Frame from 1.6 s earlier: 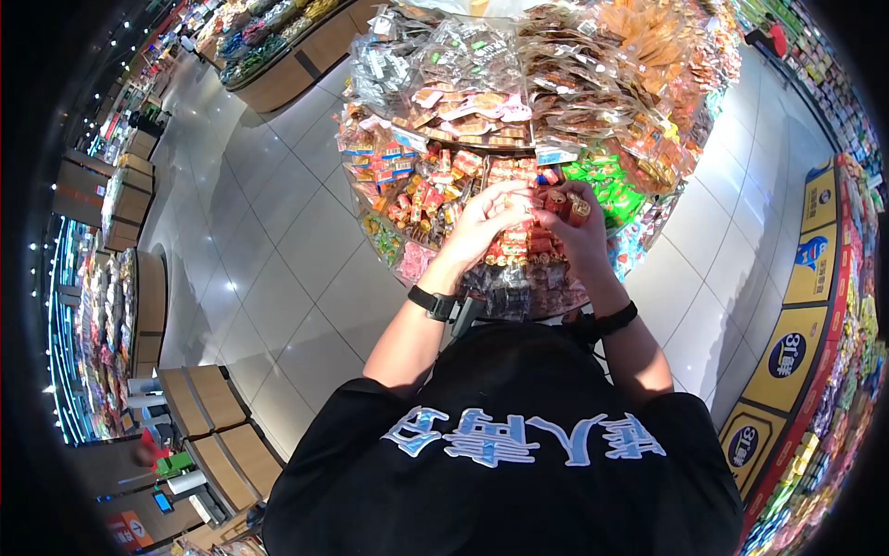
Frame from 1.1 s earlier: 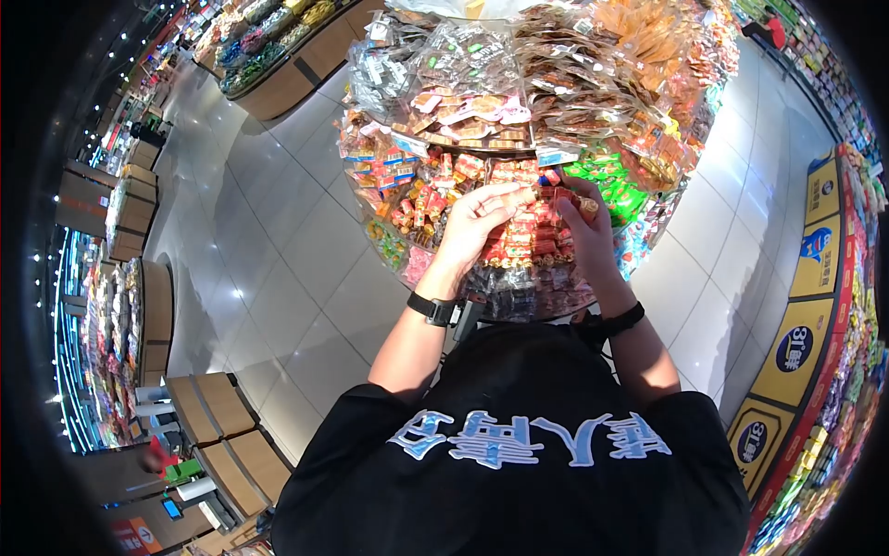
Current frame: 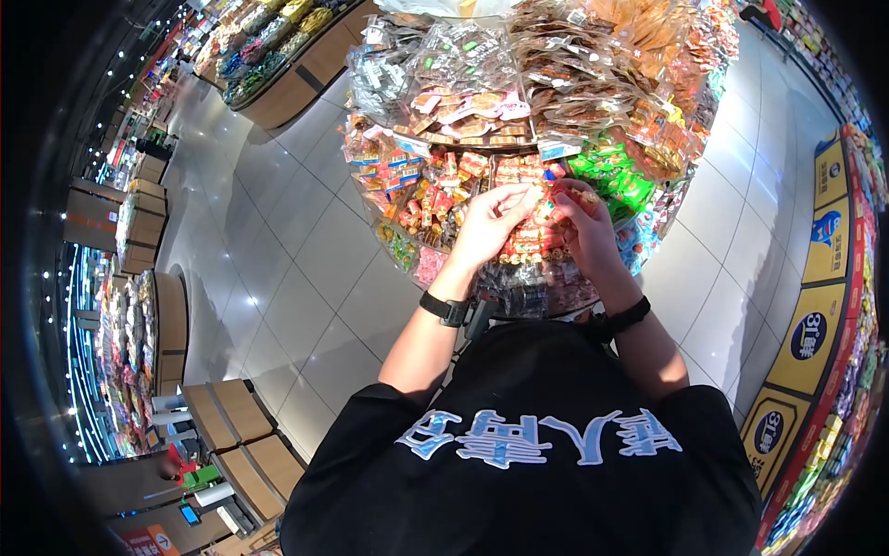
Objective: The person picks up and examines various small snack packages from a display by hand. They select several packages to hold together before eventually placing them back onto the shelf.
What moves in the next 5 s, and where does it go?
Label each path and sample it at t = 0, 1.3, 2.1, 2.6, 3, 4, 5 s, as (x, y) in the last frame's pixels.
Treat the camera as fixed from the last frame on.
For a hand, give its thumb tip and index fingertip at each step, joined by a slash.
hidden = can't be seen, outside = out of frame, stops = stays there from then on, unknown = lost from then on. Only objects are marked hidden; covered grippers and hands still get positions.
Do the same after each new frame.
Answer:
small red sausage packet: (531, 196) (579, 191) (622, 218) (603, 256) (584, 281) (478, 193) (509, 212)
handful of red sausage packets: (581, 202) (633, 198) (672, 221) (655, 252) (641, 265) (513, 189) (544, 196)
left hand: (530, 207)/(535, 188) (562, 194)/(561, 175) (600, 221)/(596, 208) (581, 236)/(586, 224) (566, 263)/(571, 241) (474, 198)/(490, 189) (506, 207)/(520, 197)
right hand: (560, 198)/(559, 183) (612, 204)/(611, 182) (652, 227)/(651, 212) (632, 266)/(631, 240) (620, 284)/(614, 255) (492, 189)/(490, 182) (527, 191)/(513, 188)

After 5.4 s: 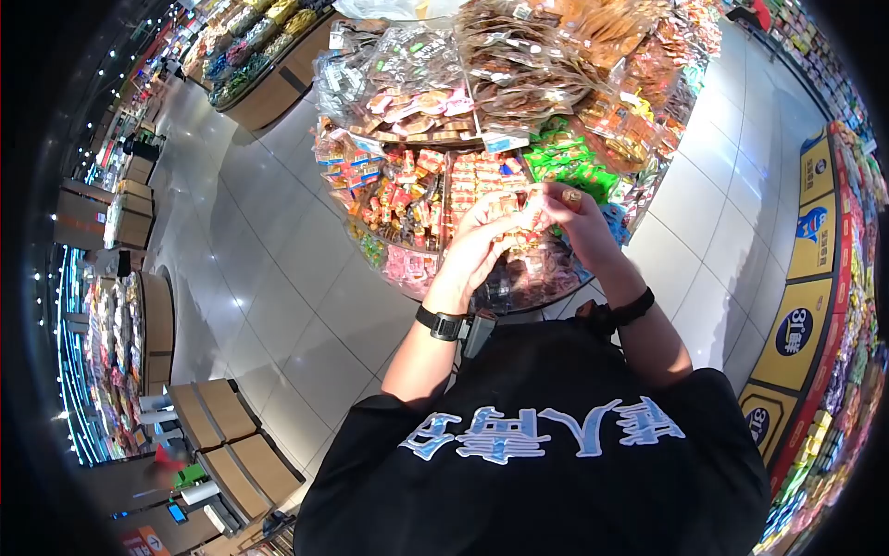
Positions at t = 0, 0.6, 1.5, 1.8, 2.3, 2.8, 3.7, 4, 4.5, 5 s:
small red sausage packet: (520, 220) (497, 205) (440, 211) (414, 182) hidden hidden hidden hidden hidden hidden
handful of red sausage packets: (561, 202) (556, 193) (515, 204) (537, 209) (530, 210) (516, 201) (489, 186) (484, 183) (500, 180) (519, 189)
left hand: (516, 215)/(518, 201) (499, 203)/(508, 196) (440, 201)/(440, 197) (427, 193)/(407, 180) (422, 196)/(408, 185) (420, 204)/(404, 191) (471, 202)/(475, 184) (466, 198)/(464, 172) (450, 195)/(438, 146) unknown
right hand: (543, 199)/(536, 192) (549, 203)/(531, 181) (495, 212)/(493, 200) (522, 211)/(521, 206) (529, 197)/(521, 199) (522, 195)/(516, 188) (501, 191)/(500, 174) (501, 192)/(498, 170) (510, 193)/(506, 170) (532, 199)/(530, 179)

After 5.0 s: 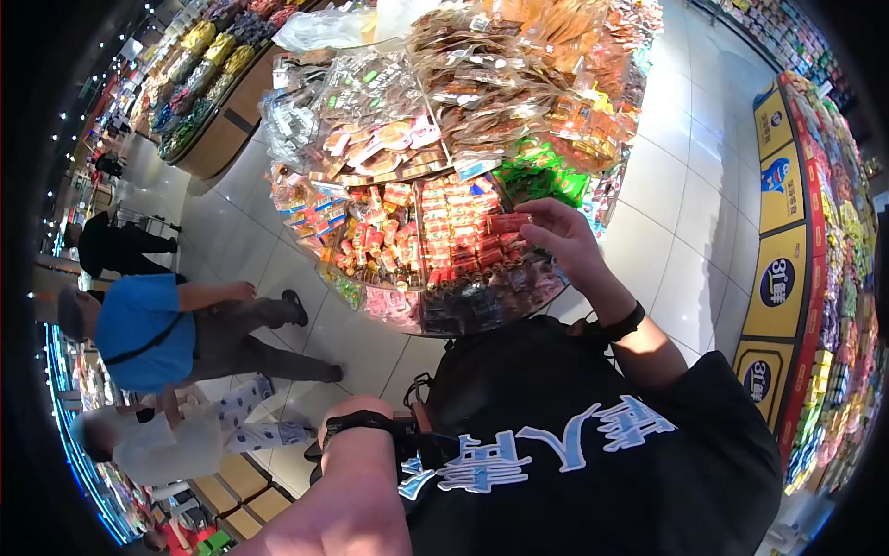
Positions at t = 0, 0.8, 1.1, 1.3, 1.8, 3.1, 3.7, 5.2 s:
handful of red sausage packets: (508, 222) (507, 220) (506, 214) (490, 208) (471, 204) (450, 254) (335, 283) (357, 274)
right hand: (524, 231)/(517, 209) (523, 226)/(516, 205) (523, 219)/(519, 196) (506, 205)/(502, 185) (489, 193)/(473, 185) (476, 241)/(469, 242) (457, 246)/(457, 220) (439, 245)/(439, 233)

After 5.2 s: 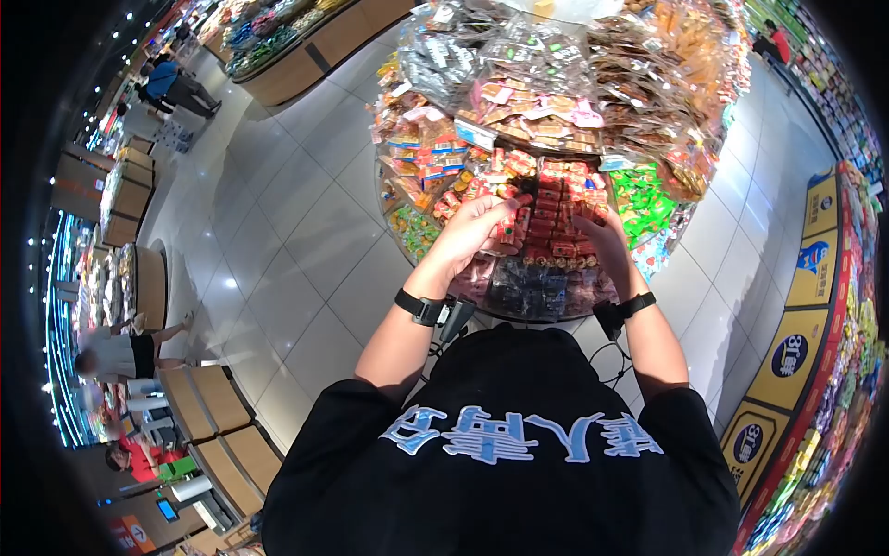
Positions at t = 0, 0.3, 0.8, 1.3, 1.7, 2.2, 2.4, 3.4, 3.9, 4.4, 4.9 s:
handful of red sausage packets: (510, 220) (546, 227) (644, 272) (695, 324) (674, 342) (653, 350) (650, 350) (618, 333) hidden hidden hidden
bunch of red sausage packets: (592, 217) (609, 220) (684, 265) (728, 305) (728, 333) (684, 334) (682, 333) (661, 318) (612, 276) (590, 259) (555, 245)
left hand: (511, 201)/(517, 213) (555, 206)/(558, 215) (639, 251)/(643, 257) (692, 315)/(696, 316) (680, 324)/(685, 327) (658, 330)/(668, 323) (657, 330)/(663, 323) (624, 311)/(638, 306) (597, 264)/(608, 270) (578, 235)/(600, 248) (524, 223)/(553, 224)
right hand: (576, 220)/(575, 209) (593, 225)/(593, 210) (670, 274)/(667, 260) (718, 312)/(720, 307) (721, 340)/(716, 332) (680, 338)/(669, 325) (680, 337)/(667, 326) (667, 313)/(655, 308) (618, 268)/(629, 271) (597, 224)/(603, 237) (606, 213)/(586, 202)

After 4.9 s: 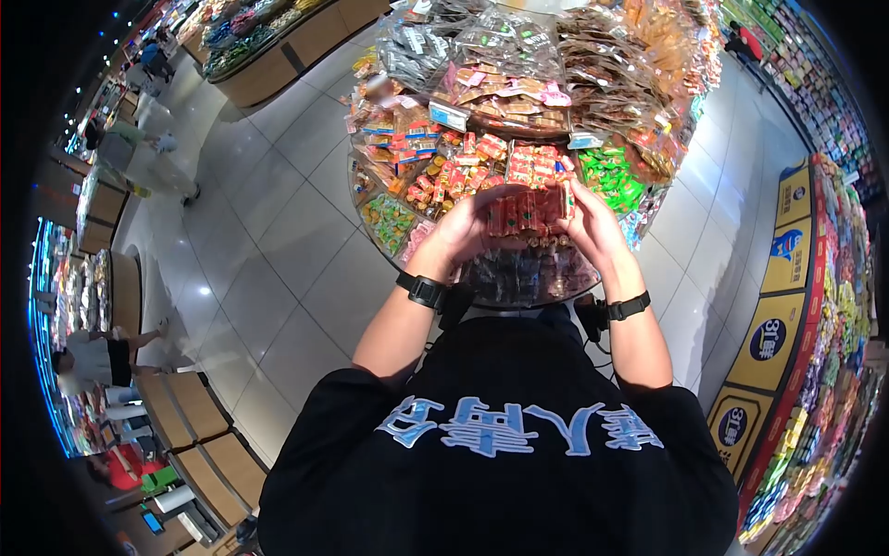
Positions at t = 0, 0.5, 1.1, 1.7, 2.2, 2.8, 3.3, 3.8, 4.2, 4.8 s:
bunch of red sausage packets: (528, 210) (525, 210) (510, 199) (529, 202) (515, 194) (469, 203) (458, 147) (449, 153) (440, 165) hidden
left hand: (497, 189)/(526, 191) (492, 188)/(519, 188) (495, 187)/(509, 176) (507, 180)/(528, 179) (492, 177)/(524, 180) (464, 190)/(469, 190) (445, 131)/(455, 131) (440, 130)/(449, 133) (435, 141)/(443, 147) (423, 165)/(429, 164)
right hand: (576, 177)/(557, 169) (577, 182)/(565, 178) (535, 216)/(525, 195) (535, 221)/(534, 174) (519, 219)/(520, 163) (567, 250)/(576, 210) (604, 266)/(616, 239) (597, 252)/(606, 225) (572, 232)/(574, 211) (534, 250)/(527, 223)

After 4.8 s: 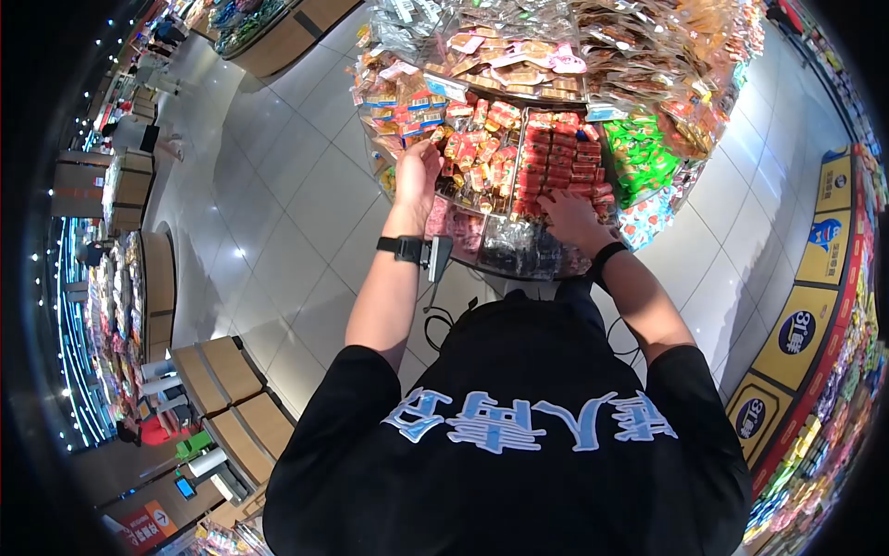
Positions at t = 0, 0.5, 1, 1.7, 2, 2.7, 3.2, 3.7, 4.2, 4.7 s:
small red sausage packets: hidden hidden hidden (536, 214) (544, 210) (538, 217) (510, 242) (533, 255) (565, 295) (578, 336)
left hand: (422, 142)/(430, 141) (439, 198)/(447, 193) (447, 213)/(456, 211) (535, 220)/(539, 221) (538, 216)/(543, 221) (532, 199)/(539, 198) (511, 227)/(513, 226) (537, 240)/(541, 243) (573, 280)/(573, 282) (582, 318)/(587, 322)
right hand: (551, 230)/(543, 199) (551, 224)/(547, 190) (551, 224)/(549, 195) (549, 220)/(551, 195) (551, 215)/(552, 200) (563, 205)/(566, 189) (637, 257)/(635, 256) (642, 324)/(642, 324) (653, 345)/(653, 343) (658, 354)/(658, 352)

